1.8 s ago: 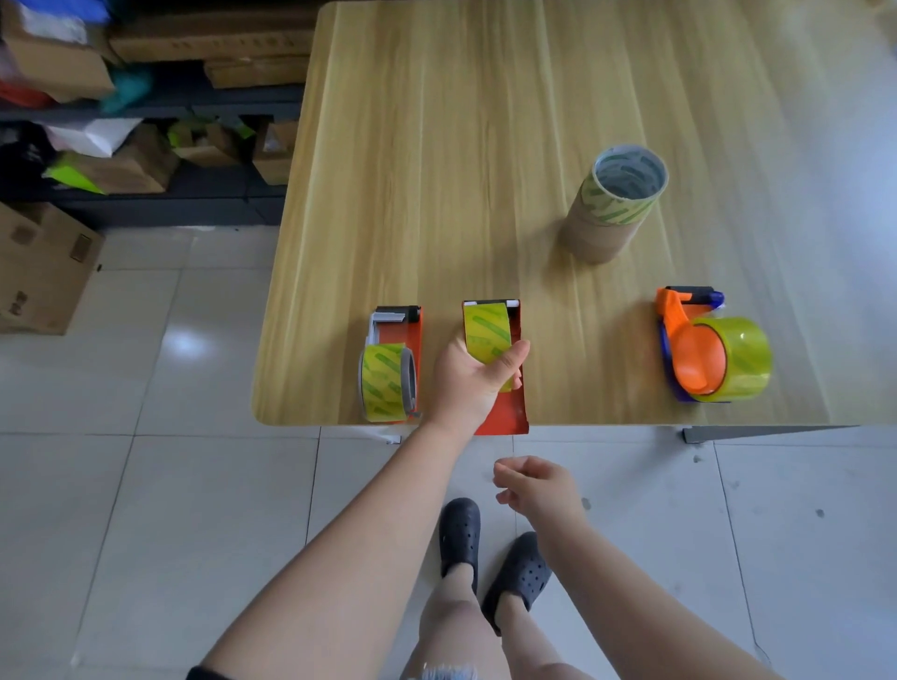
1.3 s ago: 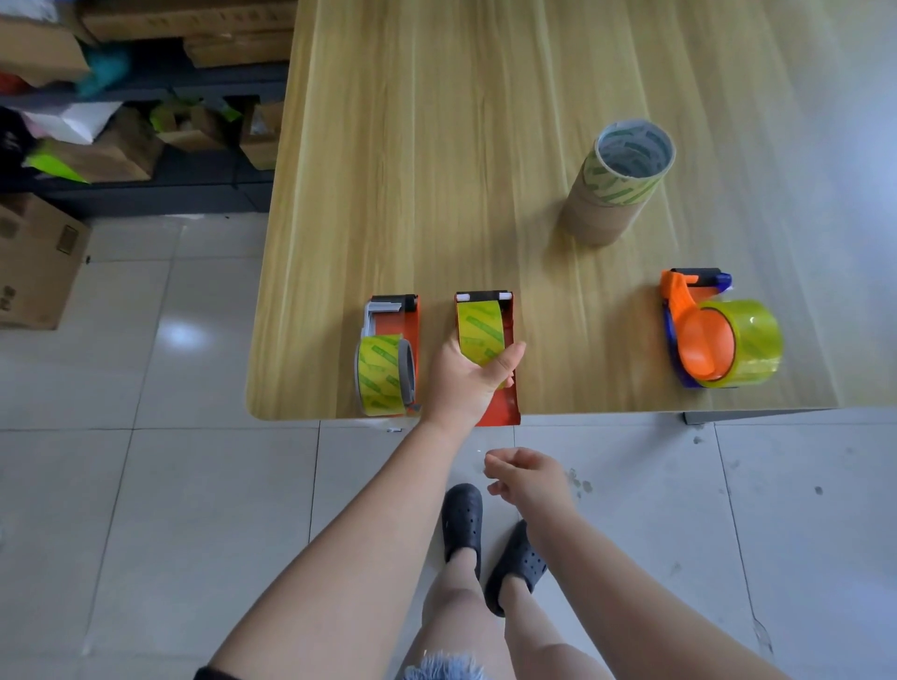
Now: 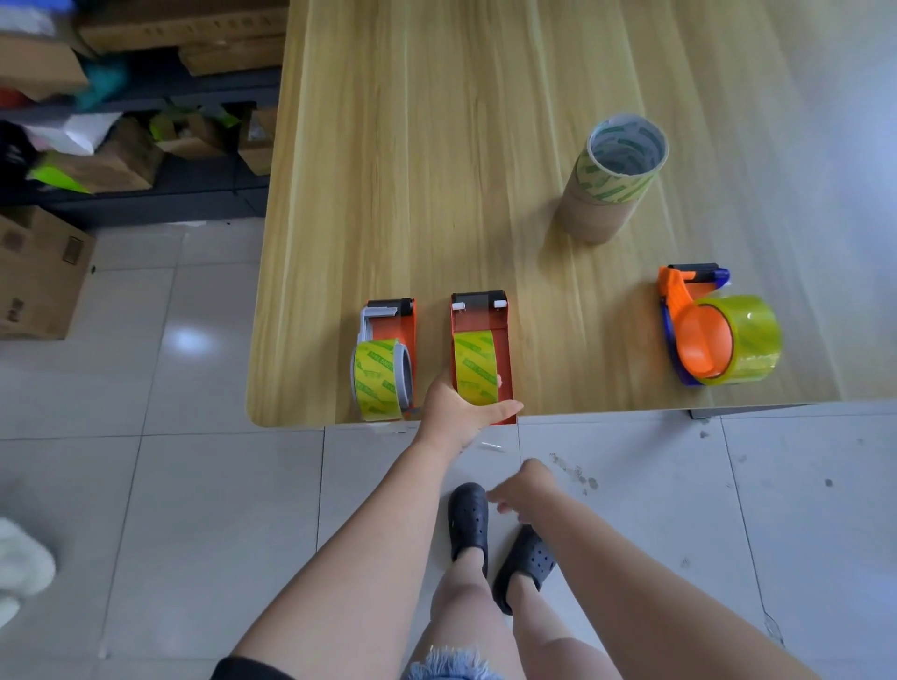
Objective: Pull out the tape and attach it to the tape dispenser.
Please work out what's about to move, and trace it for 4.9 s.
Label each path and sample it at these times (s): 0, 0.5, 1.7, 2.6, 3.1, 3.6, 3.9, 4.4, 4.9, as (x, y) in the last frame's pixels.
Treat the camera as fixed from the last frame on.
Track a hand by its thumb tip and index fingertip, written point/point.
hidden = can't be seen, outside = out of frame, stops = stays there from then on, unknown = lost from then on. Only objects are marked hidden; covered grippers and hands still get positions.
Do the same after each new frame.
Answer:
orange and blue tape dispenser with yellow-green roll: (716, 328) (716, 328) (696, 321) (718, 286) (727, 274) (736, 270) (755, 268) (780, 268) (769, 265)
left hand: (521, 399)/(495, 381) (482, 368)/(444, 341) (764, 349)/(704, 328) (795, 340)/(747, 293) (807, 326)/(756, 275) (807, 327)/(754, 273) (821, 332)/(770, 275) (892, 329)/(816, 266) (882, 326)/(809, 267)
right hand: (495, 490)/(506, 490) (568, 437)/(563, 425) (719, 313)/(716, 301) (729, 252)/(724, 270) (757, 218)/(749, 240) (771, 228)/(741, 242) (767, 236)/(801, 204) (793, 202)/(841, 170) (780, 201)/(835, 167)

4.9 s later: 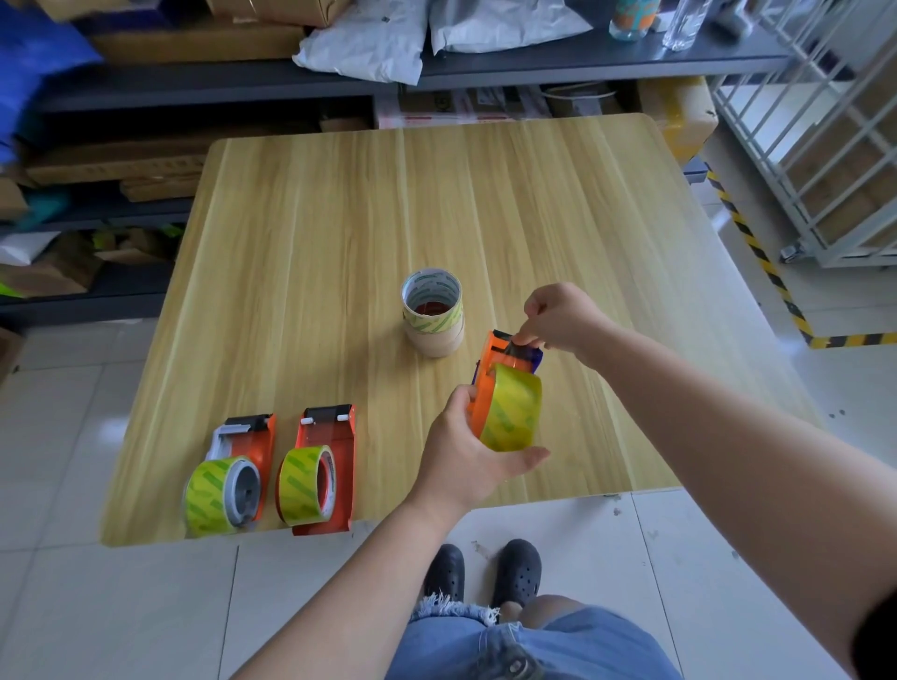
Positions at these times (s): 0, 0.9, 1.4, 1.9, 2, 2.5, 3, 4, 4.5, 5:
orange and blue tape dispenser with yellow-green roll: (507, 394) (463, 458) (449, 490) (443, 472) (444, 474) (426, 462) (413, 440) (333, 333) (335, 338) (319, 323)
left hand: (549, 451)/(502, 405) (475, 551)/(455, 468) (450, 602)/(450, 511) (444, 569)/(443, 502) (443, 571)/(443, 498) (419, 567)/(427, 473) (416, 535)/(414, 486) (322, 380)/(333, 364) (313, 377)/(328, 374) (301, 358)/(311, 359)
right hand: (521, 342)/(538, 323) (552, 330)/(559, 315) (618, 296)/(625, 299) (484, 371)/(465, 416) (483, 371)/(464, 406) (515, 350)/(499, 357) (512, 311)/(521, 311) (504, 345)/(512, 348) (530, 322)/(508, 328) (510, 343)/(505, 322)

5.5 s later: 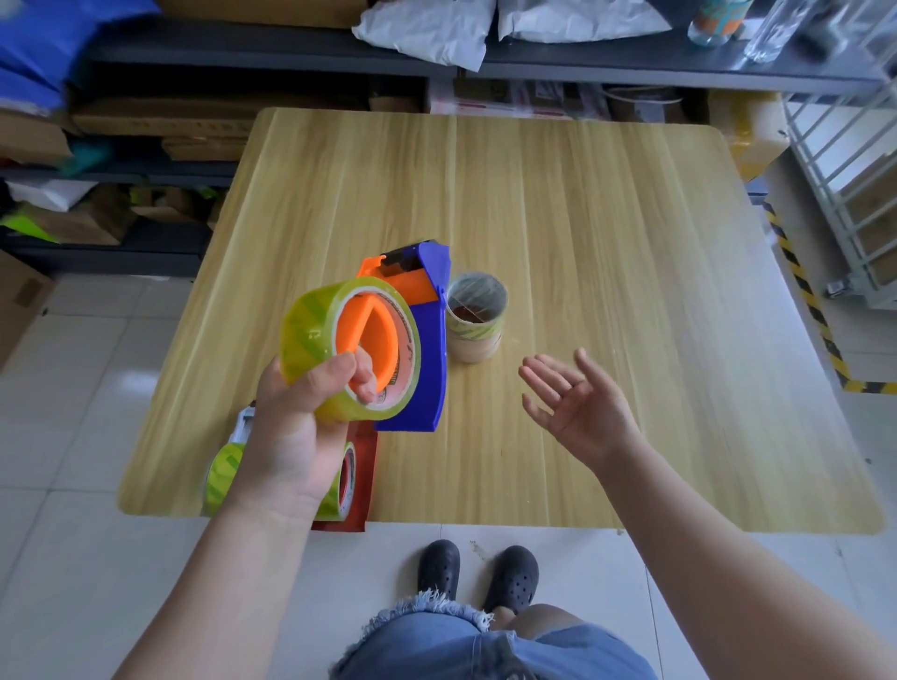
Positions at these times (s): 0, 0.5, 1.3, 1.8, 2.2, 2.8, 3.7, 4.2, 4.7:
orange and blue tape dispenser with yellow-green roll: (371, 339) (368, 353) (372, 360) (418, 422) (442, 492) (430, 488) (423, 460) stops
left hand: (359, 369)/(358, 359) (359, 356)/(360, 363) (372, 356)/(368, 345) (436, 424)/(417, 408) (471, 513)/(450, 478) (469, 511)/(437, 475) (455, 485)/(429, 455) (456, 498)/(425, 461) (462, 504)/(431, 461)
right hand: (566, 349)/(534, 358) (535, 385)/(539, 374) (492, 443)/(497, 435) (499, 508)/(498, 502) (464, 589)/(470, 597) (430, 591)/(442, 574) (422, 564)/(424, 573) (419, 564)/(421, 574) (420, 569)/(421, 566)

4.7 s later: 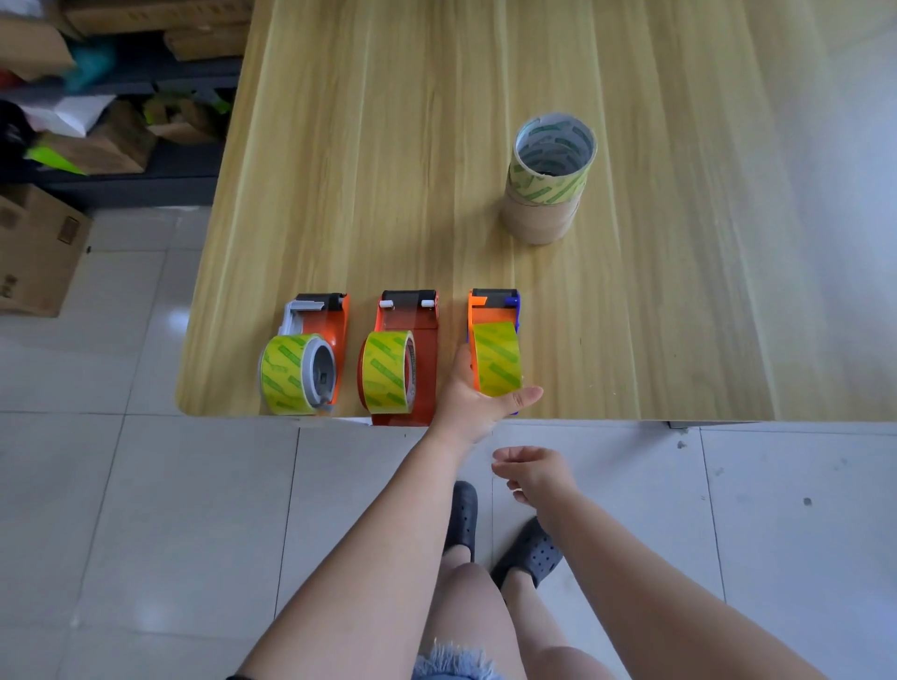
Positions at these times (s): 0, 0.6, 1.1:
left hand: (546, 389)/(501, 351) (543, 399)/(484, 353) (516, 427)/(468, 386)
right hand: (492, 465)/(494, 461) (525, 455)/(519, 457) (509, 429)/(492, 398)

